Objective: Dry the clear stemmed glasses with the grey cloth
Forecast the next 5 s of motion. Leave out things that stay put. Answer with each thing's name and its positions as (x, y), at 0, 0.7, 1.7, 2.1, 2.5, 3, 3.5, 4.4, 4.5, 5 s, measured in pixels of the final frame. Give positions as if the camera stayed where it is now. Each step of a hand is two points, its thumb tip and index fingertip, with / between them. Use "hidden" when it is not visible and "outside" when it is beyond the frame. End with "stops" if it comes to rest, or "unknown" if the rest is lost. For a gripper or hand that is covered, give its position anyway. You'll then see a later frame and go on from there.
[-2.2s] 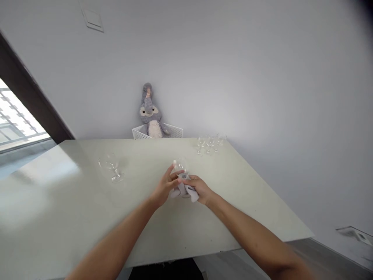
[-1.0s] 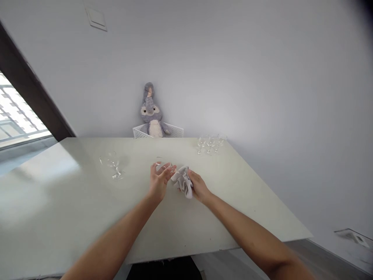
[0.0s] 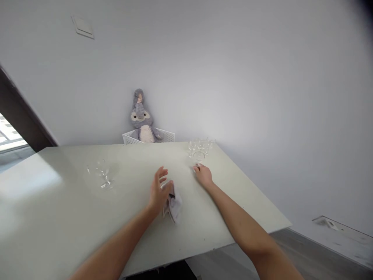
grey cloth: (174, 205) (174, 205) (174, 205) (170, 204) (173, 199) (167, 194) (169, 195) (170, 194) (170, 194) (172, 196)
clear stemmed glass: (199, 160) (205, 152) (202, 153) stops
clear stemmed glass: (103, 174) (103, 174) (94, 173) (100, 174) (134, 163) (155, 173) (165, 175) (165, 181) (165, 179) (169, 180)
left hand: (172, 181)/(164, 168) (129, 175)/(128, 177) (90, 181)/(93, 181) (82, 181)/(98, 171) (127, 165)/(132, 165) (163, 177)/(160, 168) (170, 183)/(170, 170) (165, 176)/(171, 174) (168, 178)/(172, 173) (167, 179)/(169, 174)
right hand: (195, 167)/(195, 168) (203, 159)/(202, 161) (180, 171)/(180, 182) (171, 184)/(179, 193) (179, 176)/(179, 178) (174, 181)/(168, 177) (177, 178)/(172, 184) (170, 191)/(169, 188) (173, 185)/(171, 185) (171, 186)/(172, 187)

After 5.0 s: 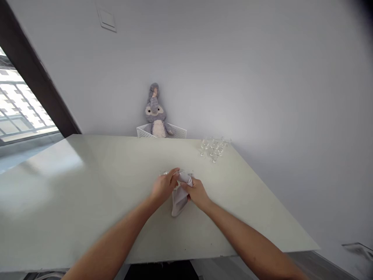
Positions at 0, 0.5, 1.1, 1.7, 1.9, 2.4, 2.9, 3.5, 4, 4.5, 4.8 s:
grey cloth: (181, 193) (184, 189) (181, 172) (190, 176) (186, 177) (186, 177) (185, 192) (191, 180) (184, 195) (184, 195) (184, 201)
clear stemmed glass: (180, 177) (180, 176) (181, 170) (188, 169) (187, 166) (177, 170) (174, 169) (176, 171) (177, 177) stops
left hand: (178, 175)/(180, 170) (176, 179)/(178, 173) (171, 177)/(171, 179) (180, 176)/(180, 166) (178, 177)/(180, 166) (184, 176)/(177, 164) (174, 170)/(177, 165) (184, 180)/(176, 164) (183, 183)/(173, 167) stops
right hand: (182, 183)/(182, 184) (187, 186)/(185, 185) (181, 188)/(177, 174) (195, 167)/(189, 169) (187, 174)/(184, 170) (185, 183)/(184, 183) (187, 183)/(184, 184) (191, 172)/(190, 173) (184, 178)/(181, 181) (180, 189)/(179, 190) (187, 180)/(184, 177)

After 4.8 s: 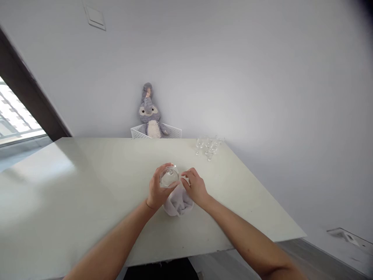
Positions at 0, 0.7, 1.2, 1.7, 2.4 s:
grey cloth: (178, 202) (178, 202) (178, 202) (178, 202) (189, 203)
clear stemmed glass: (170, 177) (200, 154) (201, 149) stops
left hand: (178, 183)/(167, 167) (184, 187)/(180, 170) (181, 188)/(181, 173) (179, 186)/(181, 177) (177, 182)/(178, 176)
right hand: (182, 180)/(180, 176) (197, 164)/(195, 168) (202, 157)/(201, 160) (196, 174)/(195, 179) (192, 182)/(190, 183)

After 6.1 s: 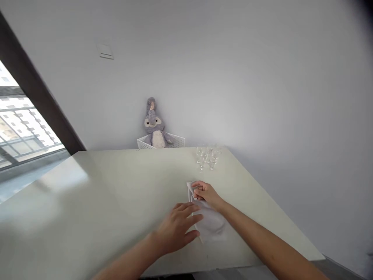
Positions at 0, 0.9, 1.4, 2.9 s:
grey cloth: (207, 216) (188, 230) stops
clear stemmed glass: (201, 161) (194, 160) (172, 165) (121, 177)
clear stemmed glass: (199, 155) (199, 155) (200, 156) (147, 163)
left hand: (197, 235)/(202, 221) (179, 220)/(176, 222) (171, 176)/(160, 168) (124, 190)/(118, 189)
right hand: (196, 190)/(193, 187) (193, 172)/(193, 163) (196, 161)/(201, 154) (217, 170)/(221, 163)

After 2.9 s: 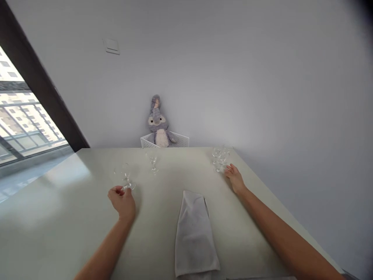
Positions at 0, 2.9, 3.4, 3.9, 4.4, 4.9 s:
clear stemmed glass: (221, 164) (179, 169) (181, 169) (168, 171) (152, 172) (142, 173)
bunch of clear stemmed glasses: (220, 155) (180, 157) (169, 157) (158, 157) (148, 158) (140, 159)
left hand: (129, 189)/(122, 188) (157, 195)/(162, 191) (187, 188)/(184, 173) (173, 190)/(170, 176) (155, 189)/(151, 178) (149, 187)/(144, 177)
right hand: (224, 172)/(228, 165) (177, 167)/(176, 162) unknown

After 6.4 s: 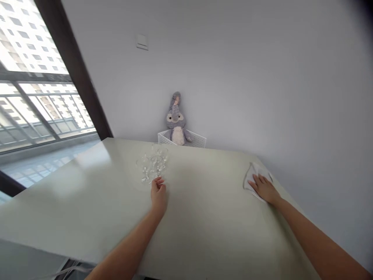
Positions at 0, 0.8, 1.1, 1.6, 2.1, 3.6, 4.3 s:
grey cloth: (256, 180) (230, 212) (241, 202) (219, 183) (199, 200) (209, 212) (202, 207)
clear stemmed glass: (159, 168) (158, 164) (167, 166) (187, 179) (189, 183) (192, 186) (192, 188)
left hand: (164, 185)/(162, 179) (153, 167)/(158, 167) (161, 166)/(167, 170) (188, 179)/(185, 174) (196, 186)/(191, 178) (199, 191)/(199, 180) (195, 187)/(199, 182)
right hand: (249, 181)/(253, 175) (226, 202)/(222, 201) (247, 190)/(239, 187) (220, 179)/(215, 177) (200, 194)/(195, 185) (204, 194)/(198, 191) (198, 200)/(197, 197)

